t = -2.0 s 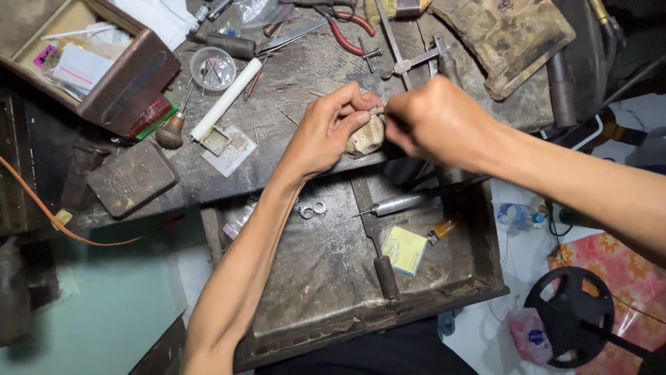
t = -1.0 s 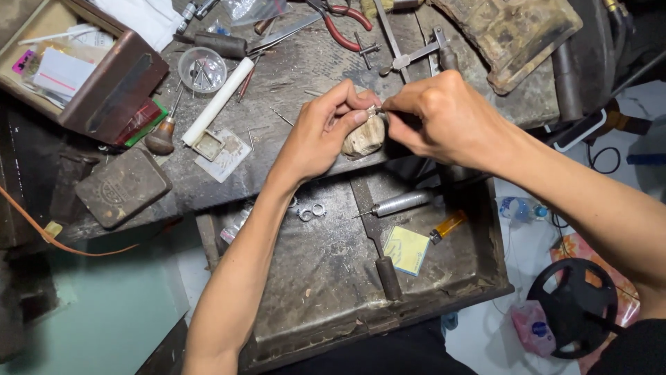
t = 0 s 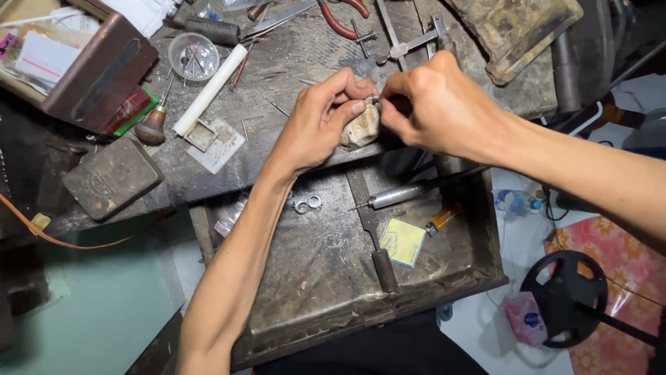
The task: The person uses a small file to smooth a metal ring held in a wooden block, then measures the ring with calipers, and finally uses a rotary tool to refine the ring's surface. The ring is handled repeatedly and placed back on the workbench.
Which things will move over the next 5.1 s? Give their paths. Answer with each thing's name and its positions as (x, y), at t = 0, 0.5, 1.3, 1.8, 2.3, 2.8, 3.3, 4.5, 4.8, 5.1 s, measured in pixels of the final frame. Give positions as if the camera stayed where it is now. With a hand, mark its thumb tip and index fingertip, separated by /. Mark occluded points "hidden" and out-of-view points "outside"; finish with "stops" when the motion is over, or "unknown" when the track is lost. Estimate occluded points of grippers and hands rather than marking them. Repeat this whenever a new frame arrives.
left hand: (360, 105)/(355, 106) (359, 105)/(354, 107) (359, 98)/(365, 89) (366, 99)/(376, 76) (363, 103)/(366, 99) (363, 103)/(360, 104) (364, 103)/(359, 105) stops
right hand: (382, 100)/(388, 108) (391, 101)/(405, 127) (399, 97)/(379, 71) (391, 99)/(380, 84) (388, 106)/(387, 101) (387, 105)/(393, 105) (388, 106)/(390, 105) (397, 103)/(409, 113) (389, 100)/(399, 113) (385, 99)/(383, 96)

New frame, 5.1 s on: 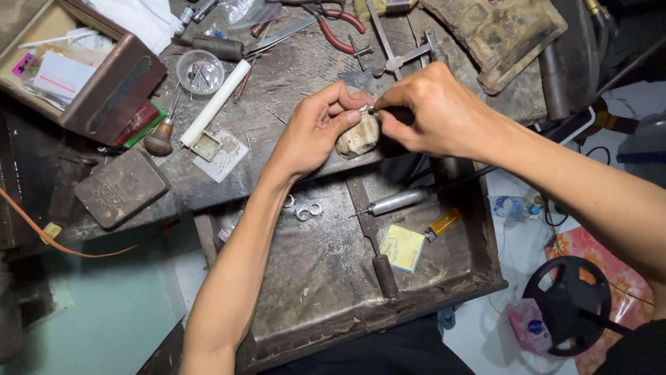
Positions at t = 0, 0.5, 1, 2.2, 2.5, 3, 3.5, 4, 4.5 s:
silver metal ring: (366, 108) (366, 109) (366, 110) (363, 111) (362, 111) (350, 108) (326, 130) stops
red-handled needle file: hidden hidden hidden hidden (391, 117) (391, 117) (391, 117) (391, 117) (365, 112)
dark metal dividers: (380, 110) (380, 111) hidden outside outside outside stops
left hand: (360, 114)/(352, 117) (359, 114)/(351, 117) (357, 116)/(355, 117) (358, 114)/(357, 112) (358, 112)/(358, 106) (350, 117)/(337, 90) (384, 206)/(412, 193) (326, 198)/(378, 164) (371, 224)/(376, 202)
right hand: (381, 111)/(380, 108) (379, 111)/(378, 109) (384, 116)/(407, 124) (352, 15)/(365, 5) (346, 5)/outside (396, 146)/(398, 158) (408, 195)/(375, 192) (362, 255)/(340, 212) (400, 121)/(399, 109)

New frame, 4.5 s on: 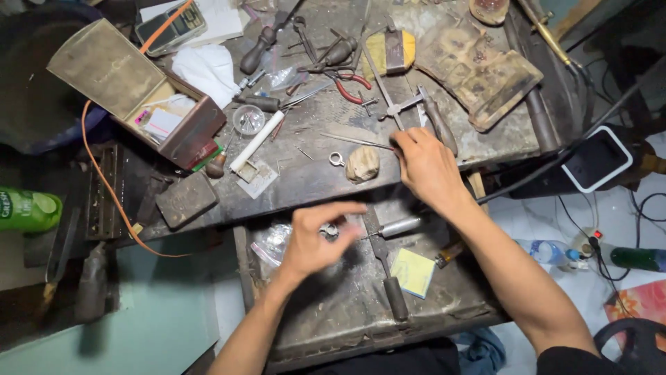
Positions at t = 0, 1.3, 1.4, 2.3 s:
red-handled needle file: (364, 143) (285, 93) stops
left hand: (364, 227)/(367, 209) (361, 244)/(365, 230) (361, 244)/(365, 230) (362, 247)/(366, 237)
right hand: (396, 151)/(395, 142) (323, 74)/(332, 86) (332, 80)/(324, 75) (336, 126)/(337, 134)

